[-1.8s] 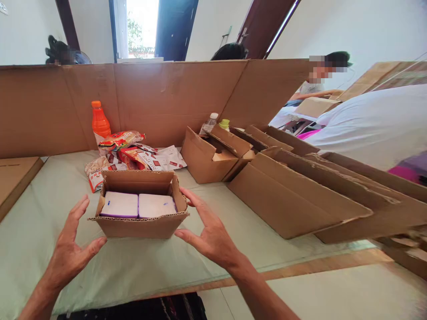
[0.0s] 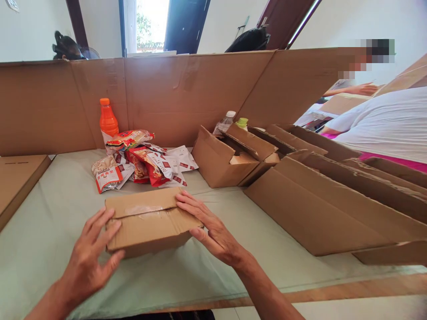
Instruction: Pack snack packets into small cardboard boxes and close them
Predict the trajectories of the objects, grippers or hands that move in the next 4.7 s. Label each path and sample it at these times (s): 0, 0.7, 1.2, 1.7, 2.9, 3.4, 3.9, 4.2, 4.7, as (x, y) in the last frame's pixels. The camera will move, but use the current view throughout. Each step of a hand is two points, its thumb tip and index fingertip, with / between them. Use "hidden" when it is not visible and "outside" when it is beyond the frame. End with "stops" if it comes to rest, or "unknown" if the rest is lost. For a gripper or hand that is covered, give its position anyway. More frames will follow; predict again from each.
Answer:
small taped cardboard box: (151, 222) (144, 239) outside outside (28, 148) stops
small cardboard box with notched flaps: (222, 161) (222, 161) (222, 161) (222, 161) (222, 161) (222, 161) (236, 182) (205, 274) (157, 245)
left hand: (116, 246)/(122, 225) (123, 301)/(115, 263) (7, 258)/outside outside unknown
right hand: (189, 229)/(177, 203) (190, 233)/(180, 209) (68, 190)/(58, 175) (25, 166)/(18, 161) (55, 210)/(50, 202) (198, 167)/(193, 158) (259, 177)/(256, 181) (280, 271)/(255, 267) (209, 258)/(186, 254)

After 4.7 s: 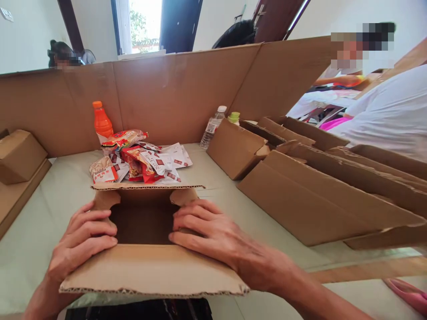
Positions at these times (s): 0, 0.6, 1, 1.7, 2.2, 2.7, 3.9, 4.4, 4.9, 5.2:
small cardboard box with notched flaps: (147, 238) (149, 228) (149, 223) (154, 225) (153, 219) (152, 218) (160, 221) (161, 223) (162, 229) (162, 230)
multicolored snack bag: (124, 139) (124, 139) (124, 139) (124, 139) (124, 139) (124, 139) (116, 141) (162, 88) (143, 206) (144, 217)
left hand: (105, 254)/(119, 243) (99, 234)/(112, 227) (103, 228)/(116, 222) (118, 213)/(137, 219) (129, 218)/(118, 220) (133, 240)/(119, 229) (138, 247)/(131, 213) (136, 241)/(128, 208) (132, 240)/(122, 191) (130, 238)/(123, 189)
right hand: (187, 245)/(167, 243) (204, 261)/(178, 231) (146, 235)/(163, 236) (193, 274)/(182, 235) (195, 269)/(180, 232) (178, 211)/(168, 188) (124, 138)/(124, 139) (168, 104)/(170, 112) (163, 189)/(166, 200) (136, 202)/(136, 209)

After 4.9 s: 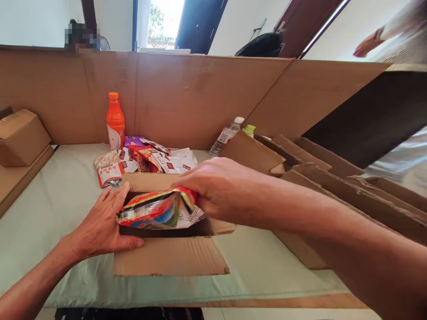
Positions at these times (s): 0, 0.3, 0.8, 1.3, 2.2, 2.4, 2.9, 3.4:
small cardboard box with notched flaps: (170, 233) (168, 233) (167, 231) (166, 227) (164, 225) (161, 221) (170, 222) (168, 223)
multicolored snack bag: (160, 210) (156, 219) (155, 222) (161, 223) (166, 224) stops
left hand: (143, 244)/(133, 189) (139, 241)/(134, 188) (140, 236)/(136, 195) (135, 219)/(139, 206) (135, 207)/(146, 208) (138, 207)/(155, 205) (141, 207)/(155, 195) (124, 246)/(131, 213)
right hand: (186, 194)/(189, 206) (149, 203)/(147, 210) (174, 205)/(172, 207) (183, 216)/(182, 208) (239, 212)/(226, 210) (215, 225)/(198, 207) (191, 230)/(186, 224) (192, 226)/(196, 228)

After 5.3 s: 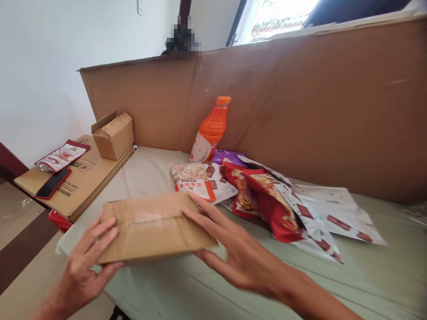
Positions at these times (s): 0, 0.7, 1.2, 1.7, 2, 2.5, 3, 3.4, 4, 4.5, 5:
small cardboard box with notched flaps: (157, 228) (85, 162) (109, 162) (160, 162) stops
red snack bag: (272, 204) (272, 204) (272, 204) (272, 204) (272, 204) (272, 204) (272, 204) (272, 204) (291, 182) hidden (374, 216)
left hand: (114, 254)/(117, 231) (82, 173)/(76, 166) unknown
right hand: (201, 244)/(183, 211) (109, 164)/(104, 150) (203, 234)/(196, 221) unknown

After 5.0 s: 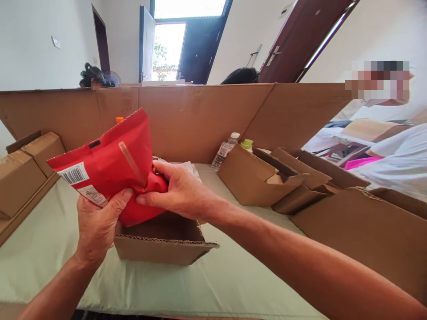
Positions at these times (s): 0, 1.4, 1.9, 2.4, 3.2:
cardboard box with ragged flaps: (162, 238) (172, 236) hidden hidden (169, 244)
red snack bag: (113, 171) (164, 248) (177, 246) stops
white snack packet: (170, 174) (170, 174) (170, 174) (164, 185) (181, 190)
left hand: (132, 186)/(115, 164) (141, 256)/(153, 247) unknown
right hand: (135, 204)/(143, 186) (172, 254)/(168, 251) (181, 172)/(179, 175) (169, 186)/(175, 180) (173, 181)/(172, 186)

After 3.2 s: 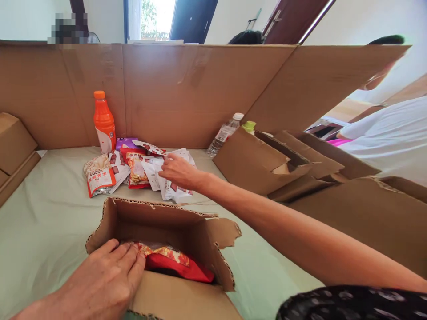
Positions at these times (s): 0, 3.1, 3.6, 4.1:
cardboard box with ragged flaps: (163, 258) (172, 255) (167, 255) (165, 257)
white snack packet: (173, 185) (156, 243) (152, 245) (152, 245)
left hand: (128, 284)/(146, 258) (139, 294)/(151, 277) (147, 266)/(146, 263) (138, 284)/(153, 274)
right hand: (164, 175)/(162, 180) (172, 257)/(157, 248) (155, 176)/(155, 167) (161, 184)/(164, 178)

